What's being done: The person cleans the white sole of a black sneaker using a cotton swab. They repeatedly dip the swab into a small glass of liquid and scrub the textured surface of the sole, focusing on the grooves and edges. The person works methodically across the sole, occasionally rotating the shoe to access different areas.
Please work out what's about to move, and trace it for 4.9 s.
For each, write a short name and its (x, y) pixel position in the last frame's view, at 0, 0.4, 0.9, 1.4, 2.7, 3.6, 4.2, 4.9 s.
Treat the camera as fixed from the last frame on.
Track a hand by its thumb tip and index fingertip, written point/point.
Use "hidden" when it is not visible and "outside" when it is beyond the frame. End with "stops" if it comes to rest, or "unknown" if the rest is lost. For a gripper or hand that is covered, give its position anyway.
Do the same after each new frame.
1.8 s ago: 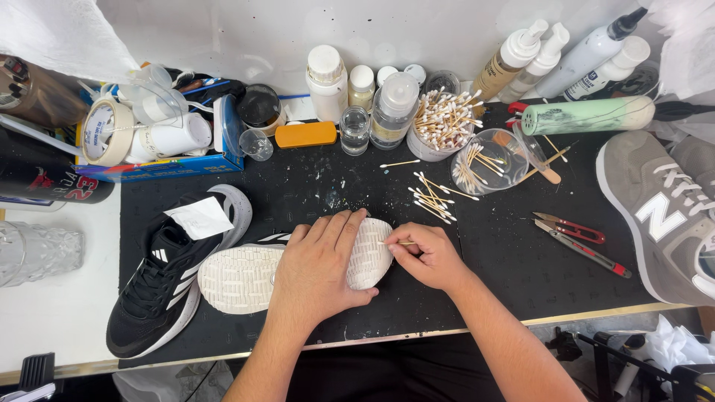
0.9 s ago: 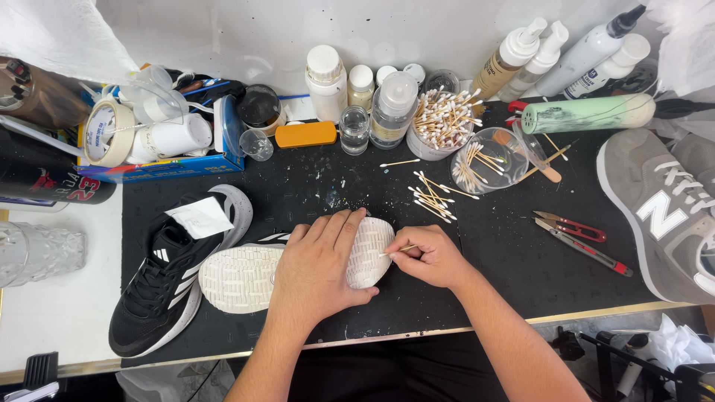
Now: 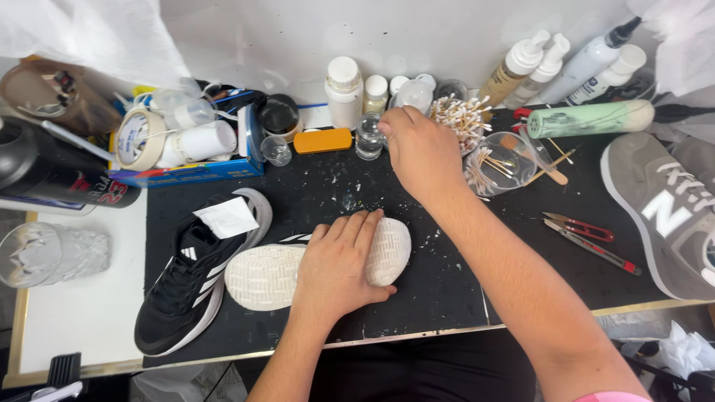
wooden cotton swab: (382, 126) (390, 128) (415, 234) (409, 237) (415, 236) (416, 243) (412, 239) (414, 246)
right hand: (382, 125)/(388, 125) (394, 136)/(392, 134) (406, 244)/(405, 237) (405, 240)/(402, 234) (407, 240)/(403, 235) (406, 245)/(405, 241) stops

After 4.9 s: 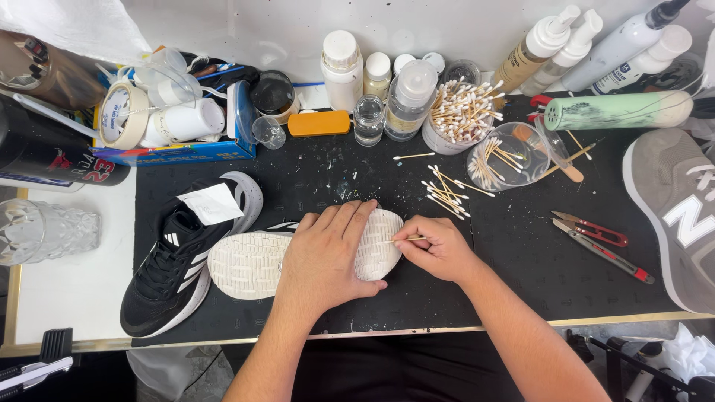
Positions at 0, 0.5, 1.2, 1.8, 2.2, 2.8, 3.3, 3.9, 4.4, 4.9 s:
wooden cotton swab: (408, 240) (410, 218) (376, 103) (403, 168) (407, 226) stops
right hand: (399, 243)/(398, 239) (404, 221)/(400, 215) (382, 114)/(388, 109) (408, 168)/(405, 168) (402, 231)/(398, 225) stops

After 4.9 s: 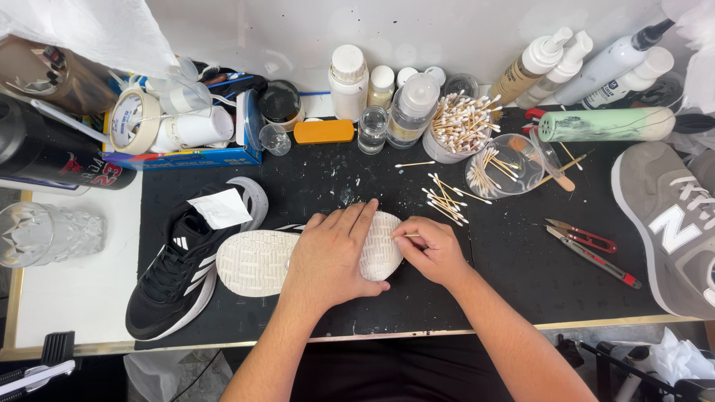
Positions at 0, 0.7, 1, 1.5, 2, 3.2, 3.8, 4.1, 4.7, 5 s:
wooden cotton swab: (407, 236) (402, 240) (402, 239) (405, 239) (434, 204) (409, 233) stops
left hand: (381, 292)/(371, 199) (378, 293)/(364, 188) (380, 294)/(362, 182) (380, 296)/(365, 185) (374, 291)/(327, 193) (384, 271)/(366, 181) stops
right hand: (398, 238)/(396, 232) (397, 241)/(394, 237) (396, 241)/(393, 235) (398, 241)/(396, 235) (433, 206)/(430, 208) (410, 236)/(406, 227) (405, 242)/(399, 234) stops

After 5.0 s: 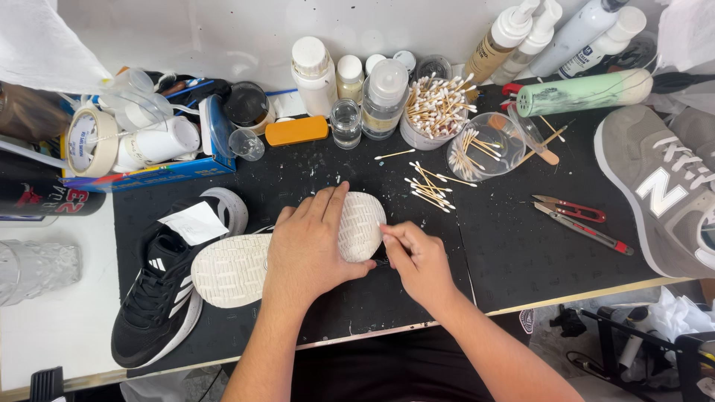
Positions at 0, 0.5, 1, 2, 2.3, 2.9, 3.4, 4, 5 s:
black sneaker with white sole: (288, 251) (287, 252) (286, 251) (286, 252) (286, 250) (286, 252) (287, 249) (288, 251) (289, 267)
wooden cotton swab: (388, 233) (389, 241) (386, 230) (385, 237) (382, 227) (384, 237) (391, 236) (390, 236) (407, 219)
right hand: (387, 238)/(380, 232) (392, 246)/(385, 236) (385, 237)/(376, 224) (383, 242)/(378, 239) (381, 233)/(376, 229) (384, 242)/(377, 237) (391, 240)/(386, 232) (387, 244)/(382, 236) (406, 218)/(401, 212)

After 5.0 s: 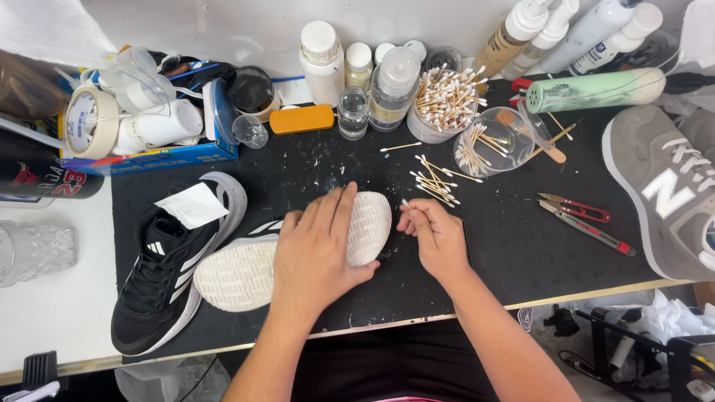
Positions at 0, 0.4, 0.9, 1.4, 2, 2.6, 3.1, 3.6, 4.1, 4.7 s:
wooden cotton swab: (411, 210) (429, 214) (415, 220) (406, 223) (420, 212) (421, 210) (408, 214) (439, 169) (494, 105) hidden
left hand: (371, 270)/(350, 184) (359, 287)/(322, 194) (357, 296)/(331, 202) (355, 294)/(331, 200) (367, 294)/(356, 199) (352, 209)/(358, 188) (345, 233)/(329, 202) stops
right hand: (410, 209)/(405, 203) (425, 221)/(426, 224) (374, 253)/(404, 232) (365, 258)/(397, 238) (396, 222)/(410, 224) (396, 221)/(412, 224) (404, 217)/(392, 225) (428, 164)/(425, 151) (475, 110)/(487, 107) (468, 141)/(473, 125)

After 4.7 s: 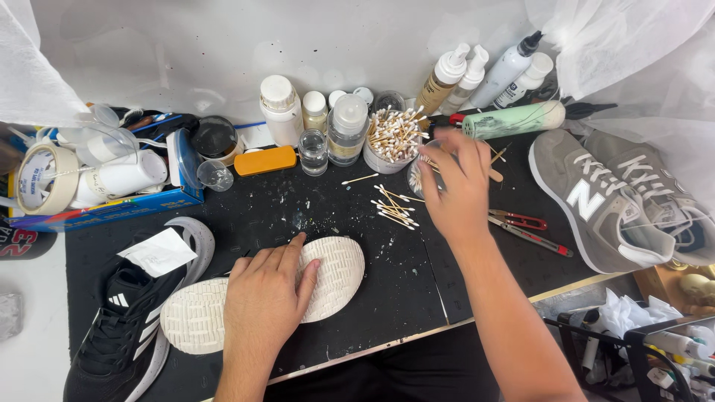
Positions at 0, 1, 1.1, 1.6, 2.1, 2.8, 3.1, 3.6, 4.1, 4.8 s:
wooden cotton swab: hidden (410, 208) (404, 202) (316, 146) (316, 141) (349, 258) stops
left hand: (316, 262)/(298, 238) (306, 255)/(296, 235) (307, 255)/(295, 237) (304, 253)/(296, 239) (318, 263)/(298, 232) (328, 316)/(299, 225) stops
right hand: (418, 168)/(421, 155) (400, 216)/(402, 210) (392, 205)/(393, 200) (319, 149)/(321, 145) (317, 151)/(313, 142) (350, 266)/(346, 258) stops

